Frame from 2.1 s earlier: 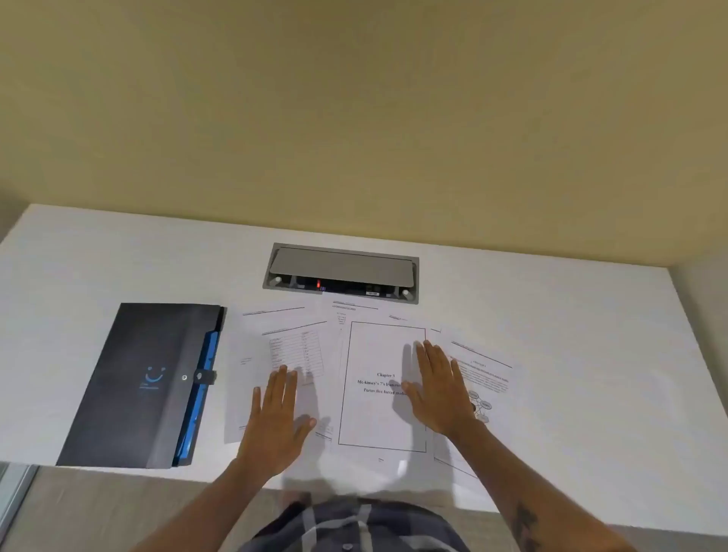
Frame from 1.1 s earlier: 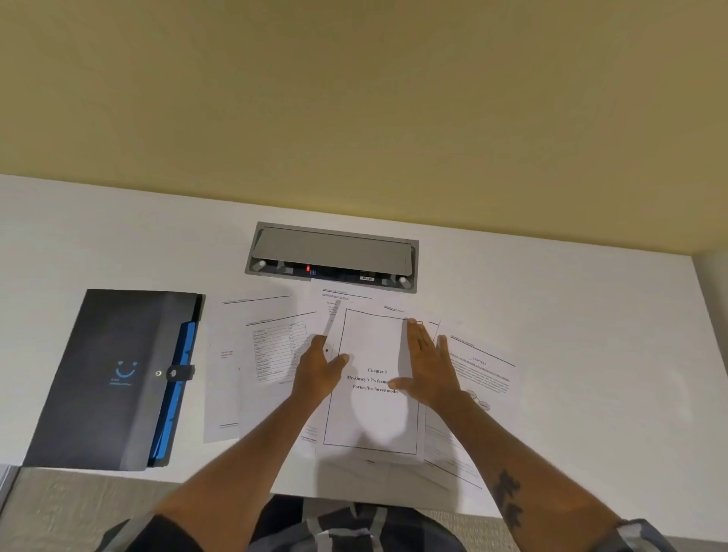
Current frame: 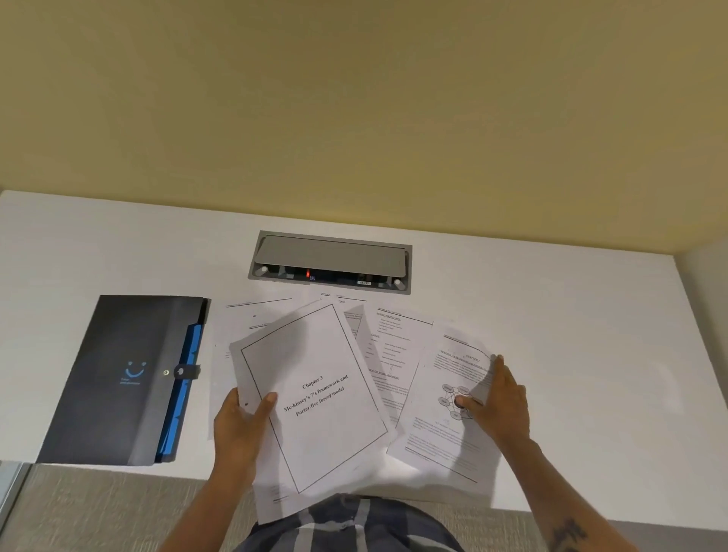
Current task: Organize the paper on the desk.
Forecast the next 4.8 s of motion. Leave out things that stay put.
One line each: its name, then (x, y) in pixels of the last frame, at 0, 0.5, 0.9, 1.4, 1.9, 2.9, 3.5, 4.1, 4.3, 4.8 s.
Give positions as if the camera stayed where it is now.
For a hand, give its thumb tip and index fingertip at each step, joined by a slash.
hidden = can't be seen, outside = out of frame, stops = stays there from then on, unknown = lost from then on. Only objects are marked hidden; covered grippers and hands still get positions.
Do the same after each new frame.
Chapter 3 title page paper stack: (314, 394) (323, 394) (325, 393) (348, 405) (301, 412) (277, 419) (277, 419) (282, 423) (276, 422) (240, 442)
sheet with circle diagram: (450, 405) (462, 425) (506, 423) (424, 431) hidden hidden hidden hidden hidden hidden
sheet with bullet lists and text: (395, 362) (395, 362) (395, 362) (395, 362) (395, 362) (401, 401) (386, 407) hidden hidden hidden
sheet with text paragraphs: (353, 314) (353, 314) (353, 314) (353, 314) (353, 314) (353, 314) (353, 314) (353, 314) (353, 314) (346, 345)
left hand: (273, 393)/(254, 384) (280, 398)/(265, 387) (281, 397)/(275, 382) (299, 394)/(295, 374) (264, 412)/(257, 402) (235, 428)/(228, 415) (233, 426)/(233, 404) (239, 431)/(241, 409) (230, 434)/(229, 415) (194, 467)/(193, 450)
right hand: (458, 396)/(501, 359) (473, 419)/(517, 397) (531, 401)/(548, 426) (421, 380)/(406, 375) (387, 341)/(403, 334) (422, 397)/(457, 375) (436, 367)/(432, 364) (318, 391)/(308, 382) (331, 343)/(326, 355) (351, 351)/(378, 296)

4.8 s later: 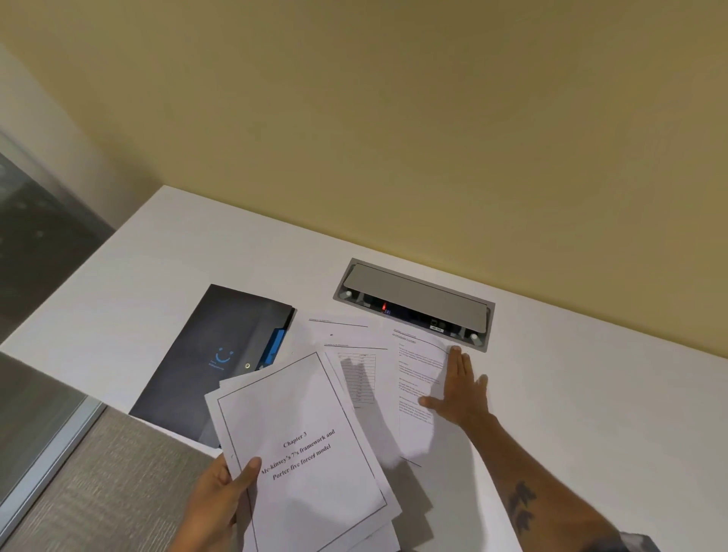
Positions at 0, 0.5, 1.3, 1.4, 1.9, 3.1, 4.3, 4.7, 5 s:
Chapter 3 title page paper stack: (300, 454) (307, 437) (336, 447) (336, 451) (293, 450) (273, 440) (261, 465) (263, 456) (268, 442)
sheet with text paragraphs: (421, 388) (440, 396) (406, 444) hidden hidden hidden hidden hidden hidden
sheet with printed table: (364, 387) (364, 387) (354, 402) (353, 404) (348, 411) (349, 409) hidden hidden hidden
sheet with two petal charts: (328, 333) (328, 333) (328, 333) (328, 333) (328, 333) (328, 333) (328, 333) (276, 356) (288, 367)
left hand: (257, 464)/(260, 447) (266, 444)/(266, 430) (293, 441)/(298, 421) (292, 446)/(297, 426) (248, 459)/(252, 442) (229, 450)/(234, 433) (212, 471)/(208, 458) (213, 460)/(211, 447) (217, 449)/(221, 436)
right hand: (419, 395)/(456, 346) (463, 409)/(477, 399) (411, 415)/(395, 411) (388, 423)/(373, 414) (371, 392)/(392, 349) (404, 388)/(398, 381) (337, 374)/(362, 314) (345, 384)/(364, 336) (363, 376)/(364, 367)

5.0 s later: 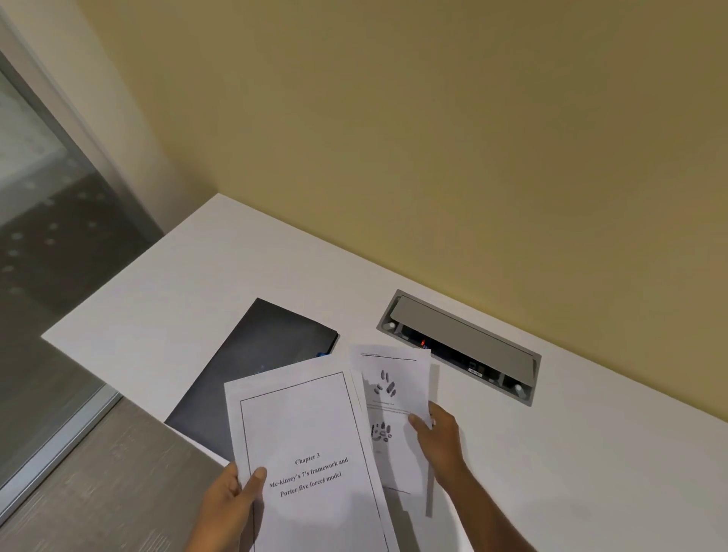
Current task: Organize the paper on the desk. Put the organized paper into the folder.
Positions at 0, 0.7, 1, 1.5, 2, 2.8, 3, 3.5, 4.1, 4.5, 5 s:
black and blue smiley folder: (253, 364) (253, 364) (253, 364) (253, 364) (253, 364) (253, 364) (254, 375) (252, 372) (308, 392) (367, 410) (372, 392)
Chapter 3 title page paper stack: (311, 475) (368, 480) (397, 467) (449, 413) (438, 429) (429, 479) (436, 479) (441, 476) (483, 426) (486, 409) (440, 435)
left hand: (261, 475)/(264, 461) (320, 462)/(326, 452) (344, 439)/(351, 435) (401, 411)/(395, 387) (395, 421)/(390, 395) (300, 431)/(291, 401) (292, 448)/(266, 398) (270, 430)/(272, 380) (311, 415)/(315, 379) (374, 430)/(376, 393) (393, 436)/(387, 403)
right hand: (410, 416)/(411, 406) (414, 475)/(400, 452) (453, 439)/(440, 434) (484, 441)/(508, 415) (467, 450)/(482, 431) (454, 506)/(461, 487) (459, 509)/(466, 490) (465, 504)/(472, 485) (518, 456)/(529, 437) (508, 429)/(523, 423) (466, 437)/(474, 425)

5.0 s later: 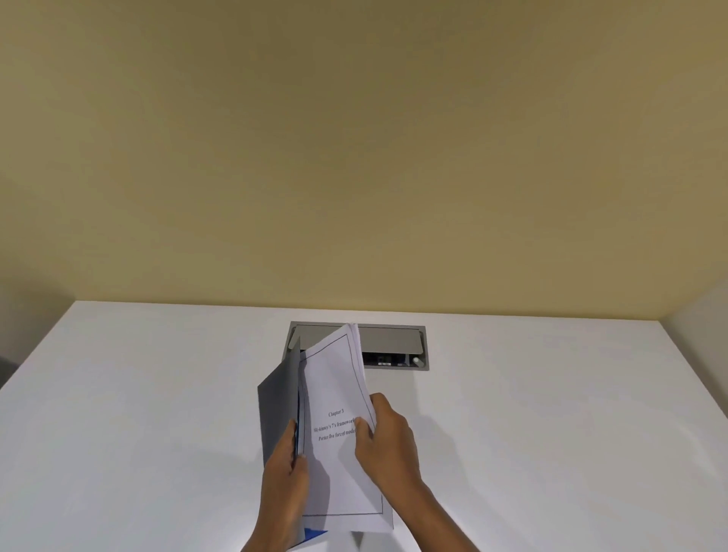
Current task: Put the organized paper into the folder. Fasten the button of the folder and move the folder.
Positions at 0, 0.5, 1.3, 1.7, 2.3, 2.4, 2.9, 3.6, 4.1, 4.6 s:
black and blue smiley folder: (280, 421) (284, 430) (299, 441) (306, 462) (307, 459) (306, 459) (306, 459) (306, 458) (304, 460) (233, 443)
Chapter 3 title page paper stack: (338, 426) (324, 435) (328, 430) hidden hidden hidden hidden hidden hidden hidden
left hand: (303, 448)/(293, 423) (310, 455)/(295, 428) (325, 453)/(311, 428) (351, 480)/(337, 436) (322, 488)/(299, 445) (320, 487)/(298, 444) (319, 482)/(296, 439) (304, 479)/(282, 433) (241, 488)/(251, 474) (166, 463)/(172, 456)
right hand: (358, 416)/(363, 404) (331, 420)/(341, 402) (326, 433)/(334, 427) (379, 456)/(375, 454) (359, 446)/(357, 447) (355, 450)/(352, 447) (351, 446)/(357, 448) (347, 449)/(354, 444) (361, 481)/(359, 469) (281, 458)/(281, 444)

